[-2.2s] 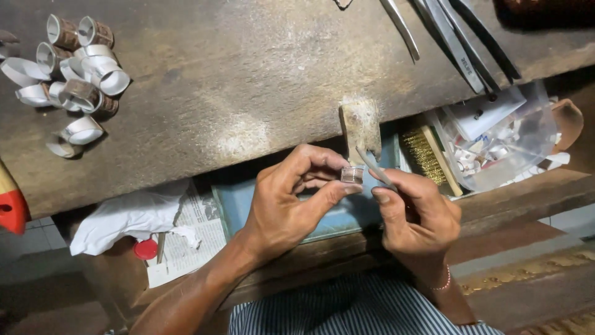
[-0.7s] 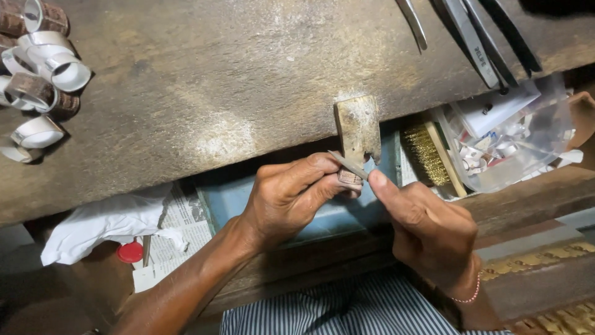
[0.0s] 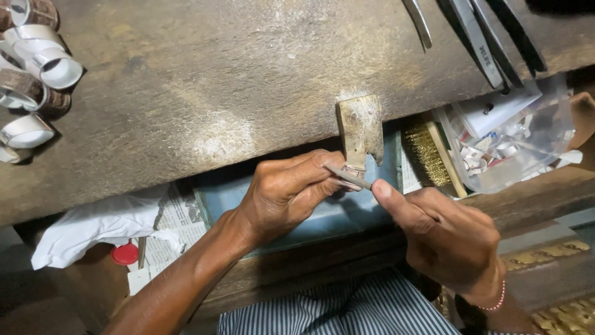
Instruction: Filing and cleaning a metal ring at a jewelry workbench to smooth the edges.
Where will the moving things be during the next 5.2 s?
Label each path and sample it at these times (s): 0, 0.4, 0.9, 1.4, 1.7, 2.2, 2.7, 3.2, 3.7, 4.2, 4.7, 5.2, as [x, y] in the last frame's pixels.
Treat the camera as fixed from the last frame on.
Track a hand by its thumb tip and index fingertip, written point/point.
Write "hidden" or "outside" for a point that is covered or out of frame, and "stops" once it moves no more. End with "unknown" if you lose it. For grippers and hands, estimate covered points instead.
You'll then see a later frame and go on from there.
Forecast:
pointed metal file with red handle: [361, 182] [356, 182] [361, 181] [362, 182] [364, 181] [365, 181] [381, 156] [368, 179] [364, 180] [350, 175] [352, 175] [363, 183]
right hand: [411, 198]/[382, 192] [422, 201]/[374, 187] [409, 194]/[379, 189] [413, 193]/[381, 190] [414, 195]/[381, 192] [416, 199]/[383, 191] [432, 177]/[402, 166] [401, 207]/[391, 188] [438, 196]/[388, 186] [391, 193]/[370, 183] [390, 189]/[371, 185] [415, 197]/[385, 192]

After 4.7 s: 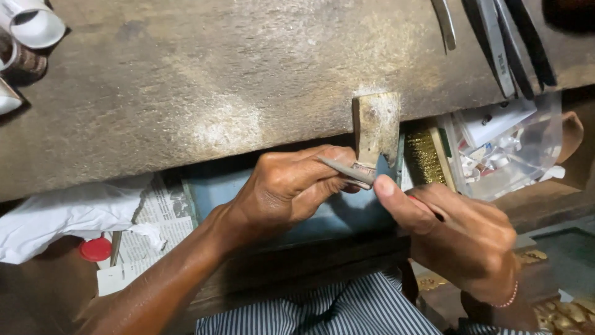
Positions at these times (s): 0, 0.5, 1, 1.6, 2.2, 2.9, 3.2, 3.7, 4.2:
pointed metal file with red handle: [359, 176] [370, 185] [350, 173] [354, 178] [346, 164] [381, 181] [366, 156] [371, 181] [354, 152]
right hand: [397, 192]/[380, 187] [421, 202]/[395, 195] [416, 186]/[379, 178] [401, 188]/[380, 184] [414, 179]/[373, 171] [418, 209]/[408, 193] [415, 177]/[399, 168] [425, 197]/[394, 194] [412, 184]/[380, 163]

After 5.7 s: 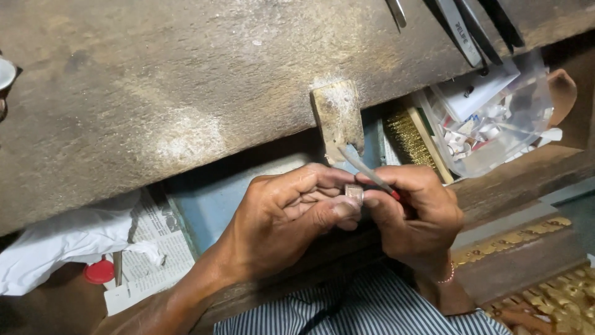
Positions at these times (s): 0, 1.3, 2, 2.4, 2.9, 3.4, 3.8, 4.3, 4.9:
patterned silver ring: [354, 195] [344, 182] [341, 179] [332, 175] [329, 171] stops
pointed metal file with red handle: [374, 177] [367, 178] [371, 184] [377, 174] [350, 157] [348, 176] [345, 173] [344, 171] [353, 175]
left hand: [349, 212]/[355, 189] [338, 197]/[351, 164] [338, 197]/[339, 182] [331, 191]/[331, 176] [326, 179]/[330, 161] [322, 177]/[328, 158] [321, 180]/[327, 161] [319, 175]/[326, 162] [317, 176]/[318, 155]
right hand: [367, 195]/[374, 175] [362, 192]/[373, 182] [372, 198]/[376, 185] [393, 191]/[381, 178] [374, 187]/[373, 163] [407, 198]/[368, 182] [414, 204]/[367, 180] [401, 200]/[363, 178] [401, 191]/[369, 182]

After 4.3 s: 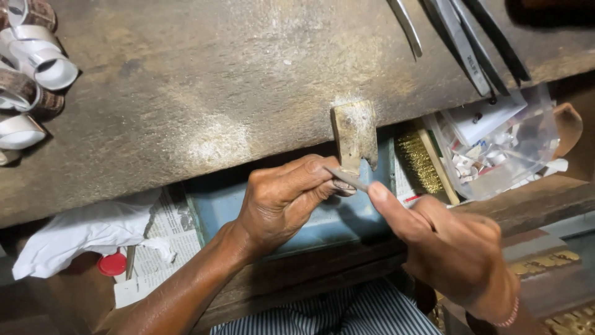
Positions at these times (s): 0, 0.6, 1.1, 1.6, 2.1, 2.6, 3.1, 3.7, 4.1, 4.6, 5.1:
pointed metal file with red handle: [360, 185] [370, 190] [373, 189] [374, 190] [368, 188] [351, 171] [379, 162] [373, 186] [368, 188] [361, 184] [356, 183]
right hand: [414, 217]/[378, 193] [415, 208]/[386, 197] [426, 208]/[391, 200] [432, 209]/[389, 199] [404, 207]/[387, 199] [411, 187]/[369, 178] [421, 180]/[397, 169] [414, 207]/[395, 193] [418, 205]/[391, 189] [422, 194]/[385, 186] [425, 187]/[376, 185]

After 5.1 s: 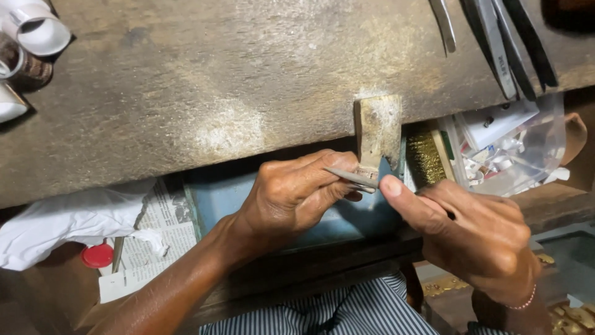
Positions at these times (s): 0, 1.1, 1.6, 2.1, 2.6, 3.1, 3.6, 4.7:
pointed metal file with red handle: [367, 182] [374, 185] [379, 187] [365, 182] [357, 170] [382, 181] [362, 162] [388, 188]
left hand: [356, 188]/[363, 180] [357, 189]/[362, 178] [356, 186]/[357, 182] [355, 187]/[358, 181] [353, 186]/[358, 182] [356, 184]/[356, 192] [354, 186]/[361, 174] [354, 184]/[356, 178]
right hand: [438, 190]/[390, 185] [445, 191]/[399, 186] [443, 204]/[406, 190] [429, 195]/[395, 187] [422, 177]/[382, 176] [424, 206]/[410, 190] [428, 182]/[391, 169] [435, 216]/[411, 192]

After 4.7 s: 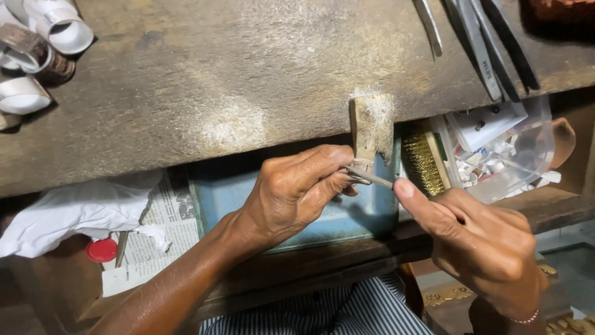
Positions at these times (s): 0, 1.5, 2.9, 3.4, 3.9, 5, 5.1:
patterned silver ring: [360, 172] [362, 171] [361, 171] [322, 186] [312, 175] [324, 189] [324, 188]
pointed metal file with red handle: [383, 182] [380, 180] [445, 133] [412, 106] [350, 18] [339, 25] [338, 25]
left hand: [351, 177]/[353, 171] [349, 176]/[351, 164] [357, 181]/[357, 185] [325, 201]/[345, 192] [312, 195]/[332, 173] [335, 214]/[325, 180] [337, 214]/[324, 179]
right hand: [428, 209]/[405, 185] [431, 193]/[399, 184] [444, 175]/[478, 158] [445, 138]/[436, 119] [395, 23]/outside [397, 27]/[371, 9] [391, 28]/[370, 9]

